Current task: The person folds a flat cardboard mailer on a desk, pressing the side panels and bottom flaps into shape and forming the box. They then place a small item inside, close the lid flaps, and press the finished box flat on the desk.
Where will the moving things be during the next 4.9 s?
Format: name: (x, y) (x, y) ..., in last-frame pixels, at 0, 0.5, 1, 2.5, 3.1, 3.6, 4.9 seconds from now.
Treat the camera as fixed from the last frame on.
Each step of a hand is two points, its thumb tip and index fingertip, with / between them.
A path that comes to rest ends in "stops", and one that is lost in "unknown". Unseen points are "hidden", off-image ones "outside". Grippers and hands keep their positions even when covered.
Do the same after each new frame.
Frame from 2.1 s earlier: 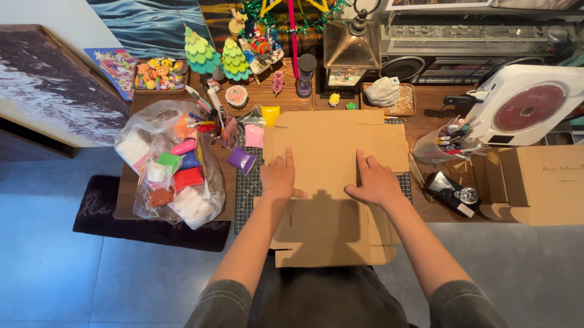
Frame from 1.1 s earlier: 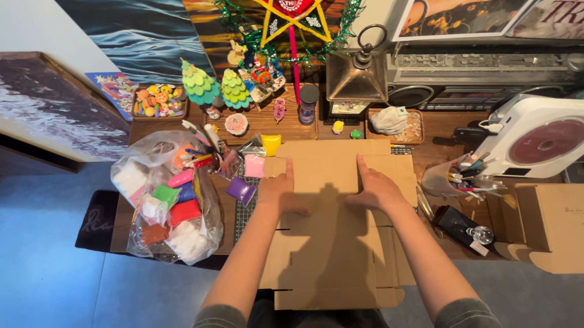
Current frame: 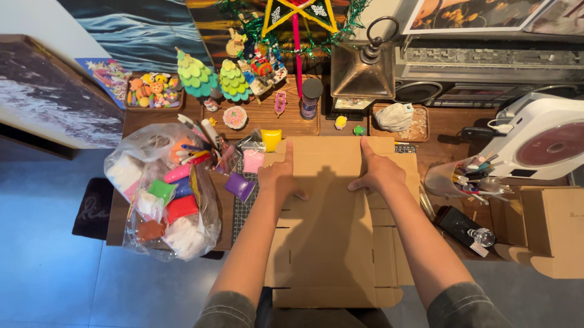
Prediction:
brown cardboard mailer box blank: (327, 217) (331, 220) (331, 226) (328, 197) (333, 209) (326, 210) (328, 207)
left hand: (304, 201)/(285, 138) (308, 200)/(291, 167) (304, 248)/(291, 210) (304, 286)/(304, 266) (260, 251)/(246, 219) (249, 260)/(241, 232) (270, 263)/(258, 229)
right hand: (354, 192)/(366, 136) (350, 192)/(362, 169) (364, 230)/(365, 211) (397, 277)/(381, 274) (412, 234)/(414, 226) (394, 256)/(405, 233) (378, 261)/(393, 237)

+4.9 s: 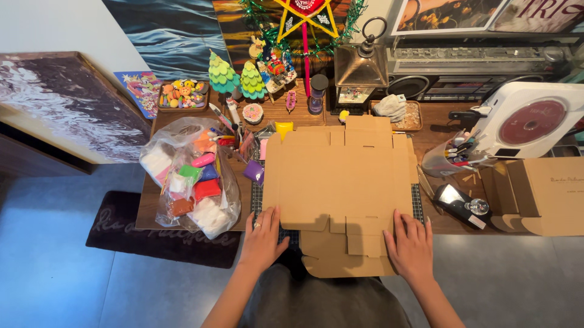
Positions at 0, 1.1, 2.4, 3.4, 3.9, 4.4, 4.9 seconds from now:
left hand: (286, 239)/(276, 206) (289, 198)/(279, 170) (287, 197)/(280, 135) (334, 228)/(334, 200) (340, 228)/(335, 196) (339, 193)/(334, 166) (334, 189)/(337, 138)
right hand: (385, 233)/(398, 211) (389, 198)/(395, 174) (385, 188)/(399, 140) (352, 219)/(353, 196) (343, 222)/(348, 197) (347, 189)/(347, 164) (330, 188)/(346, 146)

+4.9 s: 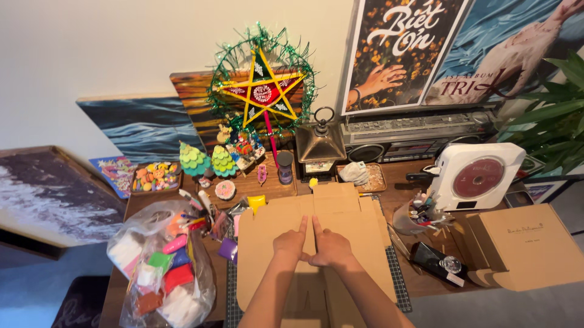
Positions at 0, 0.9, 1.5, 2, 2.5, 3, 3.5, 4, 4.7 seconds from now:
brown cardboard mailer box blank: (312, 253) (319, 253) (315, 251) (309, 255) (311, 262) (301, 255) (304, 251) (304, 254) (327, 258)
left hand: (309, 263)/(306, 208) (308, 279)/(293, 249) (287, 286)/(233, 258) (271, 292)/(237, 264) (270, 299)/(236, 277) (283, 278)/(281, 265) (302, 280)/(292, 271) (298, 278)/(288, 270) (287, 299)/(294, 267)
right hand: (305, 261)/(317, 215) (371, 265)/(384, 242) (368, 258)/(376, 259) (369, 262)/(385, 260) (374, 264)/(378, 245) (362, 264)/(354, 255) (362, 263)/(357, 258) (354, 268)/(350, 259) (355, 273)/(368, 262)

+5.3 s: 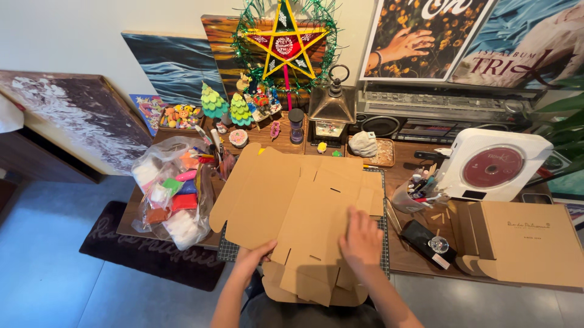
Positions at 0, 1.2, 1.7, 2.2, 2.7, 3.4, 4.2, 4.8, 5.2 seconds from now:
brown cardboard mailer box blank: (294, 214) (323, 227) (296, 218) (298, 219) (297, 220) (297, 220) (304, 226) stops
left hand: (276, 237)/(274, 236) (304, 271)/(310, 240) (263, 194)/(236, 184) (265, 239)/(246, 236) (287, 245)/(268, 223) (260, 215)/(236, 202) (271, 196)/(272, 192) (262, 202)/(249, 166) (263, 203)/(253, 166)
right hand: (340, 239)/(352, 210) (308, 258)/(306, 235) (296, 260)/(300, 234) (327, 227)/(346, 204) (328, 230)/(322, 210) (325, 199)/(344, 182) (325, 192)/(325, 190) (324, 191)/(338, 156) (325, 181)/(335, 154)

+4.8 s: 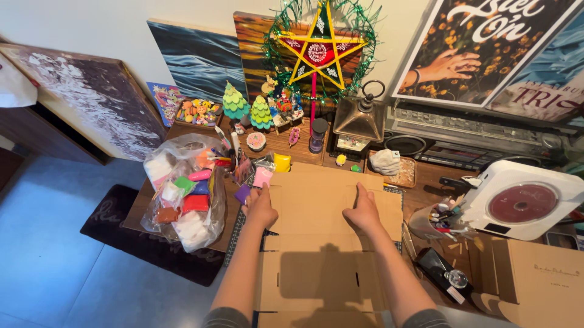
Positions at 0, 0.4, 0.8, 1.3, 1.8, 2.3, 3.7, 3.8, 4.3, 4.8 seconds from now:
brown cardboard mailer box blank: (315, 241) (314, 243) (318, 242) (318, 240) (317, 244) (319, 235) (315, 217) (316, 218) (314, 214) (311, 216)
left hand: (275, 212)/(264, 173) (275, 213)/(268, 173) (281, 215)/(283, 172) (282, 206)/(286, 169) (276, 222)/(254, 187) (265, 267)/(255, 259) (268, 260)/(258, 255) (268, 266)/(247, 257) (302, 293)/(303, 279) (304, 281)/(306, 275)
right hand: (340, 207)/(358, 172) (342, 197)/(356, 170) (344, 200)/(352, 170) (343, 205)/(342, 173) (348, 204)/(359, 178) (380, 272)/(388, 266) (369, 258)/(392, 255) (370, 259)/(391, 253) (353, 285)/(351, 272) (371, 271)/(392, 255)

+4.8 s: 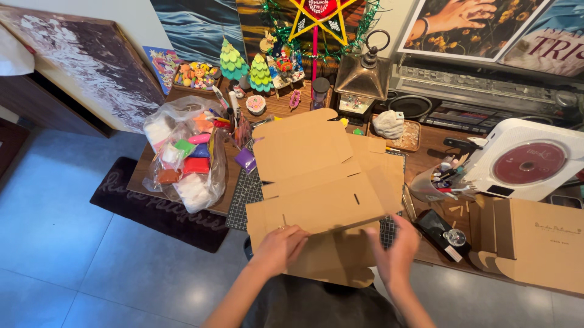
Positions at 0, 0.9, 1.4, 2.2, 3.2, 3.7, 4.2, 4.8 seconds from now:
brown cardboard mailer box blank: (312, 178) (325, 198) (312, 201) (319, 202) (334, 216) (331, 226) (330, 226) (315, 227)
left hand: (304, 240)/(307, 235) (265, 201)/(239, 187) (266, 193)/(289, 189) (290, 199)/(304, 190) (300, 183)/(305, 166) (299, 182)/(312, 177) (303, 180)/(316, 173) (292, 194)/(308, 190)
right hand: (371, 232)/(393, 217) (365, 209)/(379, 195) (338, 210)/(343, 194) (350, 192)/(363, 168) (370, 179)/(367, 161) (363, 185)/(355, 177) (362, 184)/(356, 171) (362, 180)/(353, 170)

